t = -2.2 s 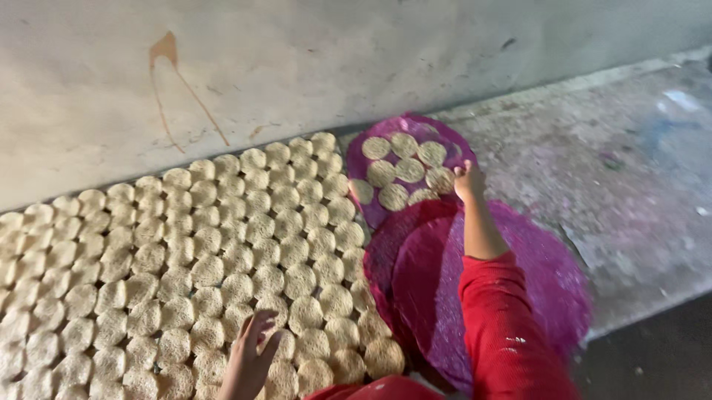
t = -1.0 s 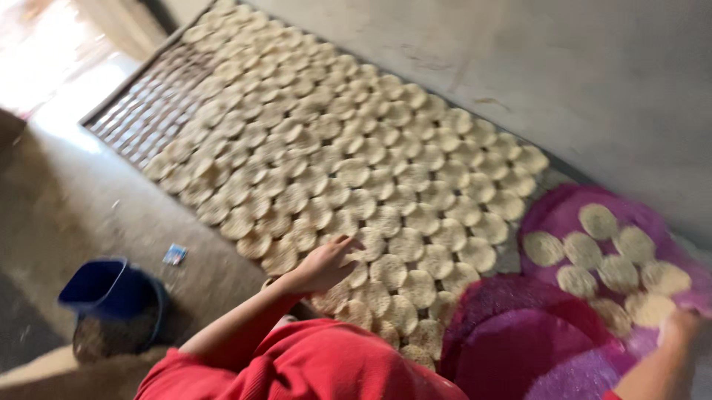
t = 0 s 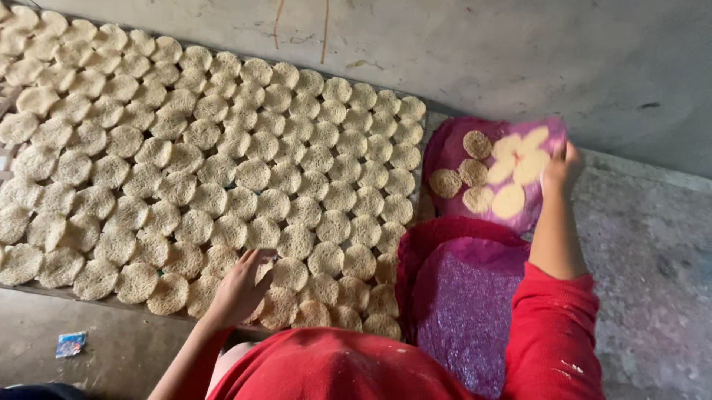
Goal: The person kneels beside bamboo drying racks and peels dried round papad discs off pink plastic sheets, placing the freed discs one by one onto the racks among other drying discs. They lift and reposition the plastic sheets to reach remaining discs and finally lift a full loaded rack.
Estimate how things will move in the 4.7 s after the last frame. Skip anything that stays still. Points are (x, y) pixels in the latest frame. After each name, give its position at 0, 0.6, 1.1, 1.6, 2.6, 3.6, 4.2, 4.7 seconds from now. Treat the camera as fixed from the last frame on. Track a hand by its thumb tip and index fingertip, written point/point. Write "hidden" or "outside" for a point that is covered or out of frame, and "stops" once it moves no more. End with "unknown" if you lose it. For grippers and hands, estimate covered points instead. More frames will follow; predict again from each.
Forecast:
purple-pink plastic sheet: (514, 172) (351, 81) (100, 182) (121, 189) stops
round papad disc: hidden hidden (52, 164) (83, 170) (24, 191) (18, 192) stops
round papad disc: hidden hidden (66, 199) (83, 202) (83, 202) (101, 201) (142, 177) (11, 195)
round papad disc: hidden hidden (44, 240) (64, 240) (64, 240) (64, 240) (79, 256) outside
round papad disc: hidden hidden (94, 223) (111, 224) stops
round papad disc: hidden hidden (137, 204) (154, 213) stops
round papad disc: hidden hidden (101, 169) (123, 179) stops
round papad disc: (462, 152) (339, 62) (138, 154) (171, 177) stops
round papad disc: hidden hidden (85, 134) (103, 148) stops
round papad disc: hidden hidden (118, 119) (152, 147) stops
left hand: (275, 270)/(274, 250) (243, 226)/(250, 206) (58, 227)/(44, 190) (76, 229)/(74, 209) (52, 196)/(78, 201) (85, 246)/(102, 233) (116, 268)/(128, 260) outside
right hand: (558, 123)/(557, 130) outside/(358, 15) (140, 96)/(156, 85) (77, 165)/(77, 142) (11, 191)/(40, 187) (107, 216)/(114, 206) (161, 161)/(163, 160) (31, 187)/(43, 177)

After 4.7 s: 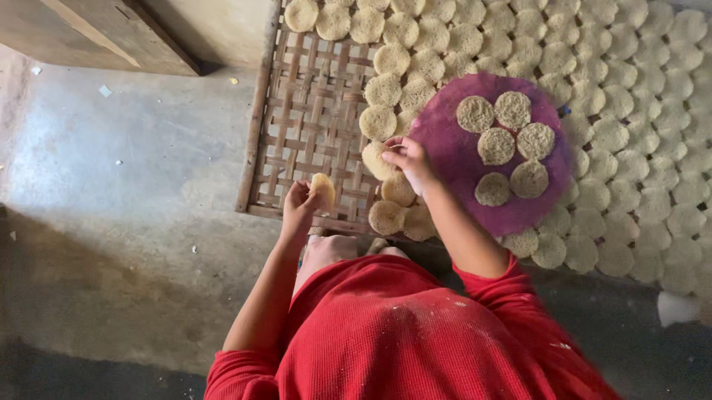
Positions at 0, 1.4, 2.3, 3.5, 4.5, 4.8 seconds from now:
round papad disc: (322, 191) (367, 184) hidden (367, 186) stops
round papad disc: (493, 189) (493, 189) (474, 204) hidden (358, 217) (358, 217)
round papad disc: (530, 179) (530, 179) (530, 179) (527, 175) (403, 82) (351, 56)
round papad disc: (496, 146) (496, 146) (496, 146) (495, 147) (341, 152) (284, 134)
left hand: (320, 188)/(317, 186) (365, 199)/(370, 185) (398, 170)/(407, 158) (487, 140)/(494, 126) (342, 156)/(344, 146) (292, 139)/(294, 130)
right hand: (381, 150)/(384, 139) (417, 179)/(430, 162) (492, 198)/(487, 190) (503, 173)/(520, 169) (405, 70)/(407, 57) (353, 44)/(354, 21)

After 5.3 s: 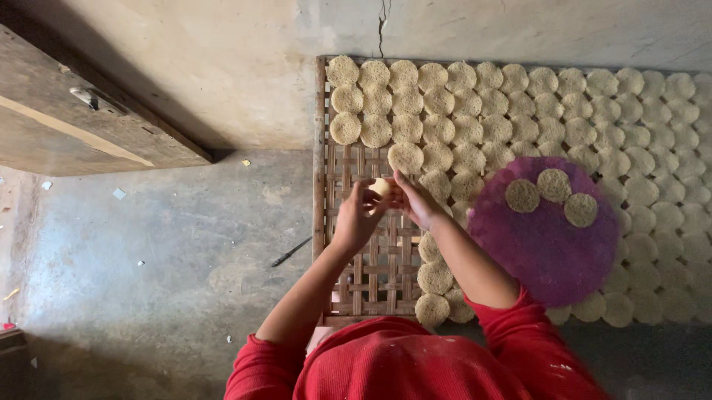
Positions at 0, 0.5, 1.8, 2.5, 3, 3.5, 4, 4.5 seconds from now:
purple-pink plastic sheet: (543, 231) (543, 231) (540, 238) (389, 273) (380, 281) (380, 281) (380, 281) (382, 288)
round papad disc: (380, 189) (402, 186) stops
round papad disc: (580, 209) (580, 209) (621, 208) (426, 208) (402, 215) stops
round papad disc: (522, 196) (522, 196) (495, 201) (326, 265) (327, 273) (378, 250) (371, 159) (375, 160)
round papad disc: (554, 184) (554, 184) (554, 184) (554, 184) (554, 184) (554, 184) (554, 184) (346, 252)
left hand: (384, 206)/(374, 186) (370, 225)/(366, 207) (482, 192)/(480, 183) (319, 257)/(317, 249) (321, 266)/(321, 261) (344, 275)/(334, 252) (318, 261)/(302, 247) (326, 252)/(329, 243)
right hand: (385, 171)/(380, 175) (405, 182)/(407, 165) (635, 187)/(631, 184) (420, 198)/(419, 184) (407, 205)/(407, 187) (372, 236)/(366, 228) (368, 147)/(363, 123) (334, 238)/(337, 230)

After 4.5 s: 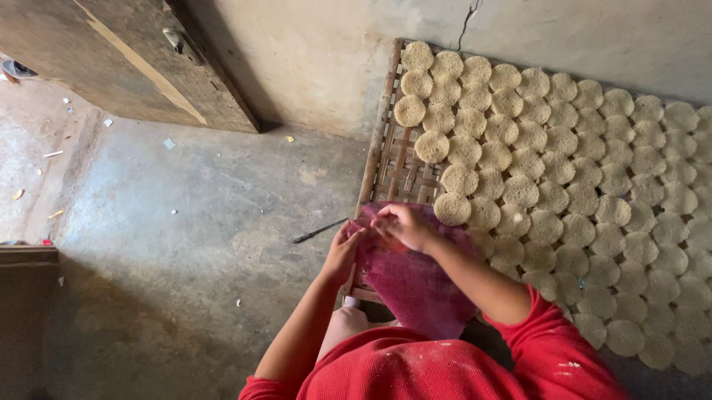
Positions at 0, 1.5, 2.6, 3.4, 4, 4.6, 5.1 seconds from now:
purple-pink plastic sheet: (414, 272) (413, 263) outside outside stops
round papad disc: (384, 231) (402, 136) stops
left hand: (363, 227)/(367, 220) (387, 231)/(388, 208) (592, 276)/(591, 268) outside outside outside outside/(685, 185)
right hand: (375, 215)/(379, 209) (412, 206)/(390, 187) outside outside outside outside outside

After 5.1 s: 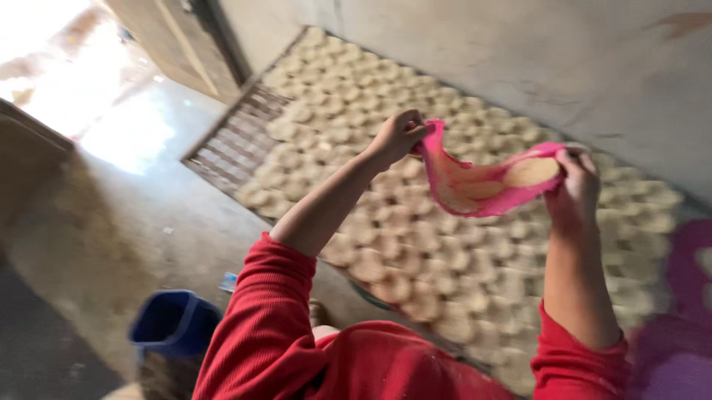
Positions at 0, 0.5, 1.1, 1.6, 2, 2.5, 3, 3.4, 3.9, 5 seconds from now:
bright pink plastic sheet: (489, 181) (350, 158) stops
round papad disc: hidden (320, 155) (320, 160) (275, 175) (275, 154) (269, 149) stops
round papad disc: hidden (328, 177) (328, 177) (328, 177) (328, 177) (325, 175) (350, 188) (358, 198) (333, 208) (258, 172)
round papad disc: hidden (336, 132) (336, 132) (336, 132) (336, 132) (336, 132) (336, 132) (341, 136) (345, 141) (218, 141)
left hand: (438, 122)/(427, 129) (292, 189)/(285, 179) (295, 182)/(305, 181) (267, 158)/(285, 174) (252, 164)/(262, 167) (270, 189)/(279, 185) (317, 196)/(327, 191) (356, 141)/(365, 136) (355, 157)/(366, 142) (229, 150)/(234, 149)
right hand: (564, 144)/(565, 141) (374, 147)/(375, 139) (320, 162)/(326, 158) (278, 173)/(290, 173) (283, 152)/(293, 146) (316, 170)/(324, 162) (362, 181)/(368, 182) (373, 194)/(382, 195) (344, 204)/(356, 203) (269, 175)/(272, 165)

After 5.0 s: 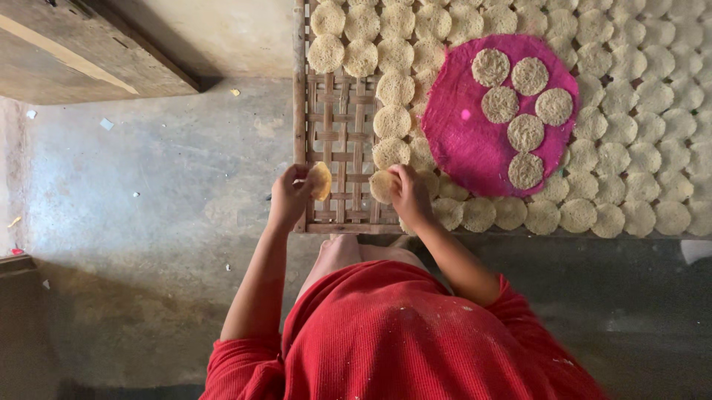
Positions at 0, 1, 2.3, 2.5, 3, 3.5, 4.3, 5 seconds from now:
round papad disc: (319, 180) (380, 216) stops
round papad disc: (525, 170) (525, 170) (560, 183) (595, 169) (368, 97) (355, 92) (364, 90) (364, 90)
round papad disc: (525, 132) (525, 132) (517, 156) (495, 190) (325, 174) (313, 143) (328, 90) (318, 92)
left hand: (314, 176)/(313, 171) (351, 188)/(356, 178) (507, 159)/(512, 153) (485, 181)/(488, 165) (324, 171)/(323, 161) (318, 144)/(313, 133) (300, 161)/(298, 147) (487, 109)/(500, 95)
right hand: (391, 180)/(390, 168) (383, 218)/(390, 201) (577, 171)/(573, 168) (599, 159)/(598, 158) (365, 88)/(364, 70) (347, 90)/(354, 75) (332, 84)/(333, 52) (524, 111)/(545, 103)

